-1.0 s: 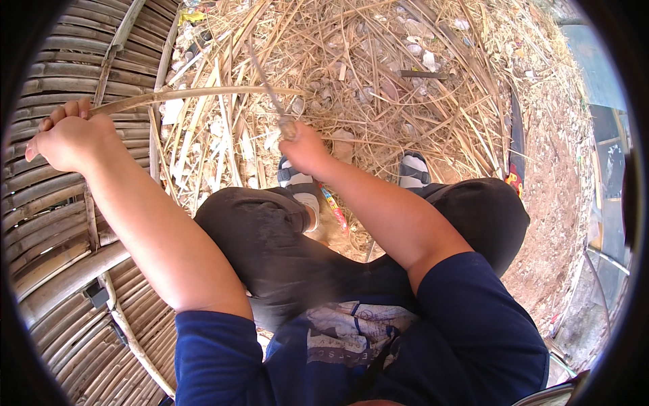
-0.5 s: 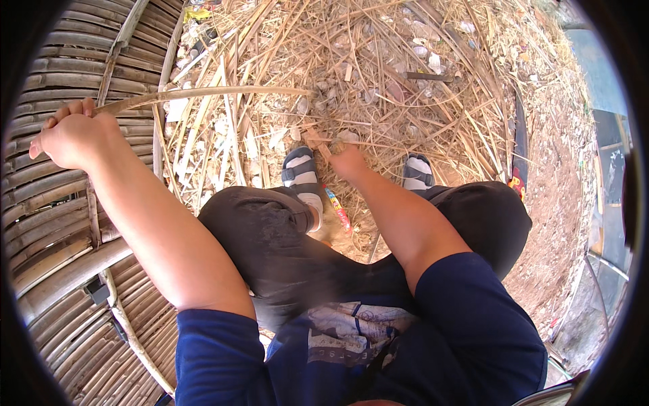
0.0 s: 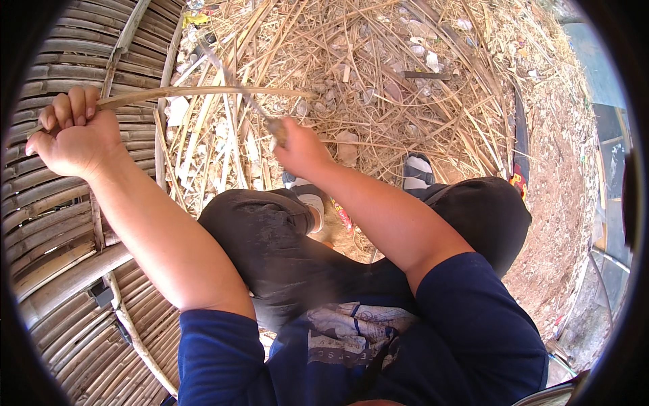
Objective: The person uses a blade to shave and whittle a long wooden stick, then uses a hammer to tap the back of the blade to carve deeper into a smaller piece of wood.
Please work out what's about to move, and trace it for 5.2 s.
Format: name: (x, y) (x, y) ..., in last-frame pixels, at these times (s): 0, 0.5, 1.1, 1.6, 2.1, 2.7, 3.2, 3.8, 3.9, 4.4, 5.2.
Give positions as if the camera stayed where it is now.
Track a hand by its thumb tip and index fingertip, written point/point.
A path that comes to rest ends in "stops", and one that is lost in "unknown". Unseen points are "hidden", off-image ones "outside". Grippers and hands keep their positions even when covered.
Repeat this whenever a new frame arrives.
machete with wooden handle: (246, 97) (217, 90) (257, 77) (259, 56) (213, 82) (242, 101) (242, 95) (251, 96) (275, 112) (251, 95) (293, 57)
tapered brownish bamboo strip: (177, 91) (171, 90) (155, 86) (157, 88) (153, 92) (165, 93) (170, 97) (176, 96) (176, 98) (179, 93) (164, 83)
right hand: (277, 149)/(281, 128) (259, 148)/(266, 133) (280, 135)/(287, 124) (280, 121)/(286, 105) (260, 145)/(261, 123) (272, 153)/(277, 134) (283, 145)/(285, 127) (290, 144)/(292, 129) (301, 148)/(304, 131) (285, 147)/(289, 132) (305, 115)/(310, 103)

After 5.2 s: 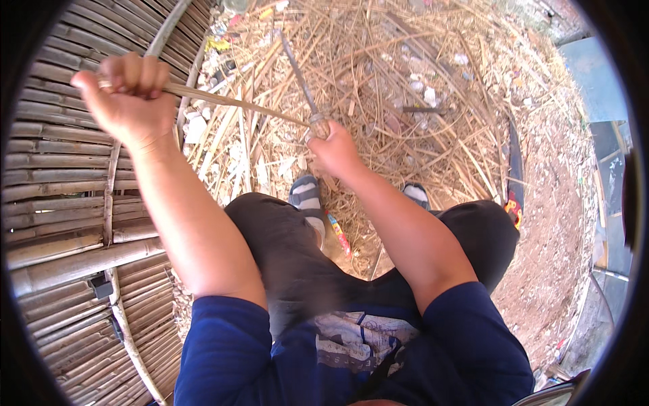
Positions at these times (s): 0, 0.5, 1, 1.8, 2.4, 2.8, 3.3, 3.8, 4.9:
machete with wooden handle: (305, 89) (468, 83) (512, 113) (493, 88) (535, 123) (554, 143) (549, 133) (547, 101) (309, 104)
tapered brownish bamboo strip: (208, 96) (193, 166) (122, 348) hidden hidden hidden hidden hidden hidden
long pale bamboo strip: hidden hidden hidden (242, 167) (242, 167) (248, 162) (199, 182) (142, 173) (309, 83)
left hand: (69, 82)/(124, 89) (73, 197)/(109, 162) unknown
right hand: (313, 141)/(318, 132) (474, 144)/(474, 123) (505, 154)/(507, 155) (490, 136)/(491, 133) (526, 128)/(531, 136) (545, 149)/(549, 156) (539, 140)/(543, 145) (526, 127)/(526, 127) (396, 167)/(406, 149)

